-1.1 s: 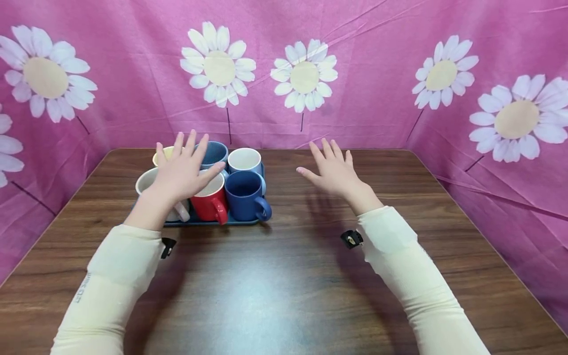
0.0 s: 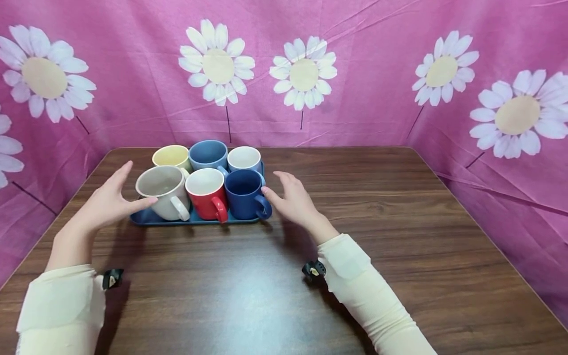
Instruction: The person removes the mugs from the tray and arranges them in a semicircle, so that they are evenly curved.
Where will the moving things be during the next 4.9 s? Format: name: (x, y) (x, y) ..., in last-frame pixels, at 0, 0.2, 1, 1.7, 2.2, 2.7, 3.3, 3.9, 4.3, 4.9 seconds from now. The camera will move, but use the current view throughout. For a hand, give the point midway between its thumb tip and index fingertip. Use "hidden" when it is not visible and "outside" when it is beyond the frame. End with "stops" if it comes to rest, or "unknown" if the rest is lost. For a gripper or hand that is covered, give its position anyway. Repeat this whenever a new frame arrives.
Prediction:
dark blue mug: (244, 193) (244, 193) (244, 193) (242, 193) (243, 193) (242, 193) (244, 193) (243, 192) (251, 195) (288, 192)
left hand: (141, 179) (138, 186) (134, 196) (138, 208) (142, 210) unknown
right hand: (273, 181) (272, 186) (264, 197) (260, 200) (260, 202) (258, 203) (260, 203) (262, 203) (274, 206) (313, 202)

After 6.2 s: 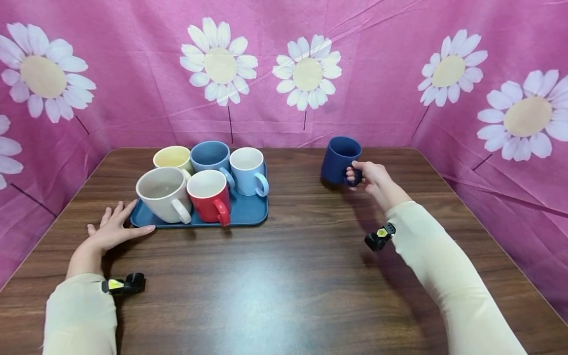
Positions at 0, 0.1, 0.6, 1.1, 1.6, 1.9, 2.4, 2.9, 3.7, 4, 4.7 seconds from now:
dark blue mug: (341, 161) (341, 161) (344, 156) (349, 152) stops
right hand: (357, 166) (357, 164) (358, 159) (363, 154) (364, 154) (364, 155) (364, 154) (366, 155) (372, 154) (368, 157) (340, 171)

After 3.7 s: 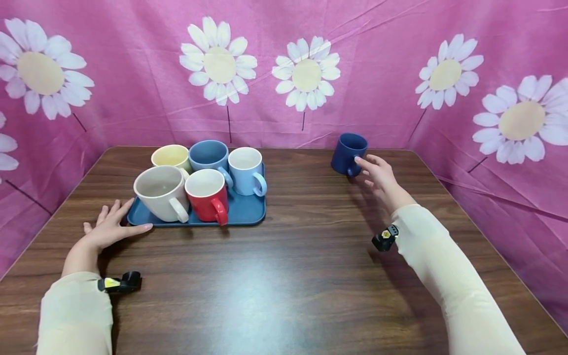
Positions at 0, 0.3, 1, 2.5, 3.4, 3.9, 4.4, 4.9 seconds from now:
right hand: (370, 155) (366, 159) (338, 172) (254, 190) (224, 201) (216, 208) stops

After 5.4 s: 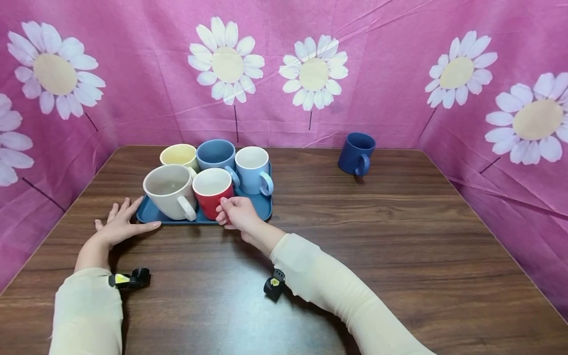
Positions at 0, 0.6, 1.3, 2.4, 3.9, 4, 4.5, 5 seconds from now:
red mug with white inside: (214, 193) (214, 194) (222, 195) (287, 200) (386, 183) (390, 182) (405, 174) (402, 166)
right hand: (221, 206) (222, 207) (238, 212) (309, 218) (407, 200) (411, 197) (420, 181) (416, 171)

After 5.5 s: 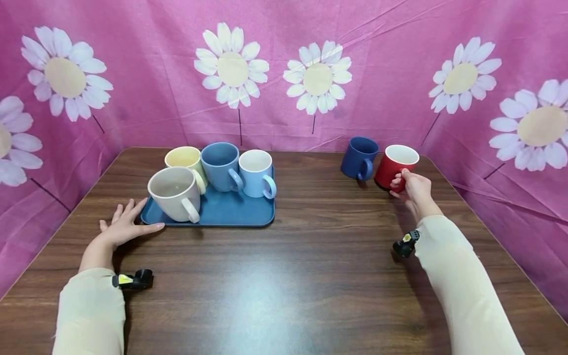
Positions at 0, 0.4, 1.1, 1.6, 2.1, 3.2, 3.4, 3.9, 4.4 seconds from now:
right hand: (409, 171) (404, 171) (400, 169) (399, 169) (405, 171) (411, 182) (407, 186) (390, 194) (359, 192)

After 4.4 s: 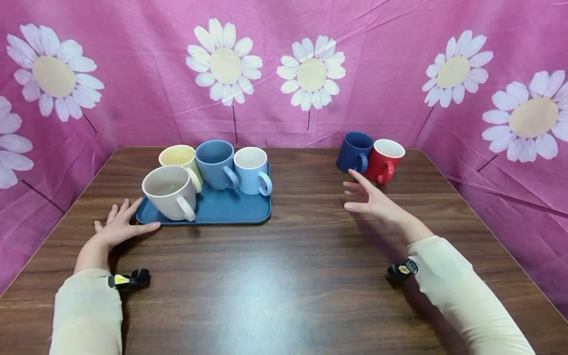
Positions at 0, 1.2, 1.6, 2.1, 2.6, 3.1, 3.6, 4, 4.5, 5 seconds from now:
right hand: (354, 187) (274, 193) (246, 205) (216, 206) (196, 209) (183, 206) (178, 208) (180, 207) (183, 206) (187, 205)

